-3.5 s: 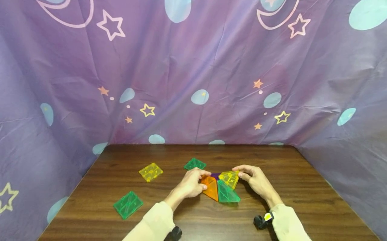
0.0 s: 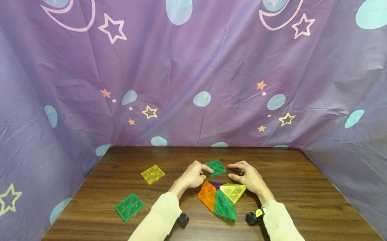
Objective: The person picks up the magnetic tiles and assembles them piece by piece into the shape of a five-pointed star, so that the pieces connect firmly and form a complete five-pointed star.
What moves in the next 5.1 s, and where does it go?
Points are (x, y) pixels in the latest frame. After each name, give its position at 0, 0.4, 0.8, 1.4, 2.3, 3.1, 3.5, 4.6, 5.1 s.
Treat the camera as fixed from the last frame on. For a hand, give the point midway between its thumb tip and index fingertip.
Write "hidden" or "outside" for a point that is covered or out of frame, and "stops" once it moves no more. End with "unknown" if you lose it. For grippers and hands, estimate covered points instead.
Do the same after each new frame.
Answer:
magnetic tile star assembly: (221, 197) (221, 197) (221, 197) (221, 197) (221, 197) (220, 197) (221, 191) (223, 182) (226, 179)
green magnetic tile pair: (215, 168) (218, 169) (219, 169) (220, 172) (216, 172) (213, 169) (205, 170) (209, 172) (212, 170)
left hand: (213, 171) (214, 168) (215, 169) (217, 166) (213, 165) (210, 163) (203, 163) (207, 162) (207, 162)
right hand: (233, 169) (231, 170) (232, 168) (231, 168) (254, 178) (235, 208) (242, 199) (247, 178) (252, 176)

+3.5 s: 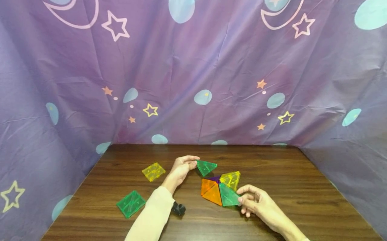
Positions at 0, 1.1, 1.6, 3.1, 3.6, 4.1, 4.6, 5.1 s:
magnetic tile star assembly: (221, 188) (224, 179) (227, 176) (224, 174) stops
green magnetic tile pair: (206, 167) (210, 170) (213, 167) (215, 160) stops
yellow magnetic tile pair: (154, 172) (154, 172) (154, 172) (156, 170) (164, 172) (174, 179) (181, 185) (187, 189)
left hand: (203, 160) (208, 160) (208, 160) (162, 168) (166, 170) (175, 176) (182, 180) (186, 185)
right hand: (242, 195) (247, 175) (251, 174) (251, 174) (250, 153) (213, 161) (202, 178) (200, 185)

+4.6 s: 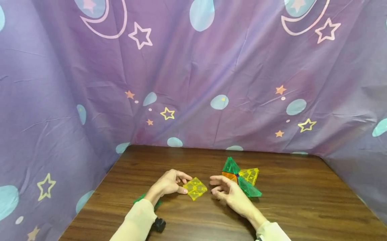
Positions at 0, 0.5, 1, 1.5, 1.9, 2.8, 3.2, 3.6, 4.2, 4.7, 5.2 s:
magnetic tile star assembly: (240, 180) (240, 180) (240, 180) (240, 180) (240, 180) (240, 180) (240, 180) (240, 180) (240, 180) (238, 182) (228, 189)
green magnetic tile pair: (230, 165) (230, 165) (230, 165) (230, 165) (230, 165) (230, 165) (230, 165) (230, 165) (230, 165) (232, 167) (223, 173)
yellow magnetic tile pair: (195, 189) (201, 193) (201, 193) (203, 191) (204, 189) (204, 189) (203, 188) (204, 188) (204, 188) (203, 187) (202, 186)
left hand: (195, 184) (199, 189) (200, 190) (200, 189) (202, 183) (202, 181) (200, 180) (201, 181) (201, 181) (200, 180) (199, 177)
right hand: (216, 183) (213, 191) (213, 191) (216, 188) (217, 184) (217, 185) (217, 179) (235, 161) (267, 162) (261, 169) (252, 176)

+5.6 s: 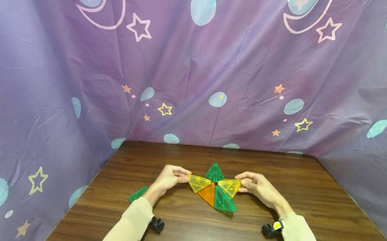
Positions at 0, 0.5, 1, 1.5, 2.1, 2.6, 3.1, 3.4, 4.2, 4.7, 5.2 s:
magnetic tile star assembly: (217, 189) (216, 189) (221, 186) (232, 181) (228, 182) stops
green magnetic tile pair: (215, 173) (214, 172) (217, 170) (227, 166) stops
yellow magnetic tile pair: (199, 183) (200, 180) (204, 179) (215, 175) stops
green magnetic tile pair: (138, 195) (138, 195) (138, 195) (138, 195) (138, 195) (138, 195) (143, 200) (145, 200) (171, 196) (188, 193) (195, 192)
left hand: (196, 174) (197, 171) (197, 171) (195, 169) (169, 168) (143, 192) (147, 199) (150, 199) (174, 195) (190, 190) (196, 188)
right hand: (243, 179) (243, 180) (246, 175) (254, 168) (252, 173) stops

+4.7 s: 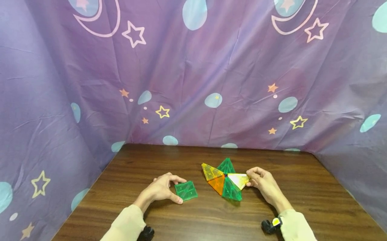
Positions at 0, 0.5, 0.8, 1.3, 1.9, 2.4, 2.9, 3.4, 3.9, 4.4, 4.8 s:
left hand: (190, 190) (195, 187) (191, 185) (193, 189) (191, 188) (188, 192) (189, 190) (190, 183) (189, 180) stops
right hand: (250, 171) (251, 171) (252, 174) (256, 160) (210, 164) (199, 189) (199, 188) (202, 181) (201, 180) (213, 161) (248, 151)

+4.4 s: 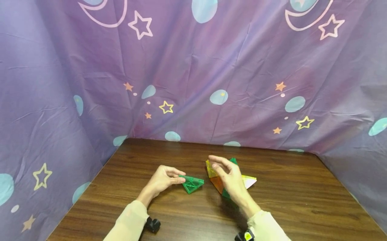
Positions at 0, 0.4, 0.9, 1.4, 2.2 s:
magnetic tile star assembly: (229, 180) (229, 180) (228, 181) (215, 189) (209, 185)
green magnetic tile pair: (233, 162) (233, 162) (231, 166) (222, 175) (218, 173)
yellow magnetic tile pair: (211, 169) (211, 169) (215, 169) (204, 173) (200, 170)
right hand: (217, 159) (252, 150) (246, 169) (235, 181) (227, 181)

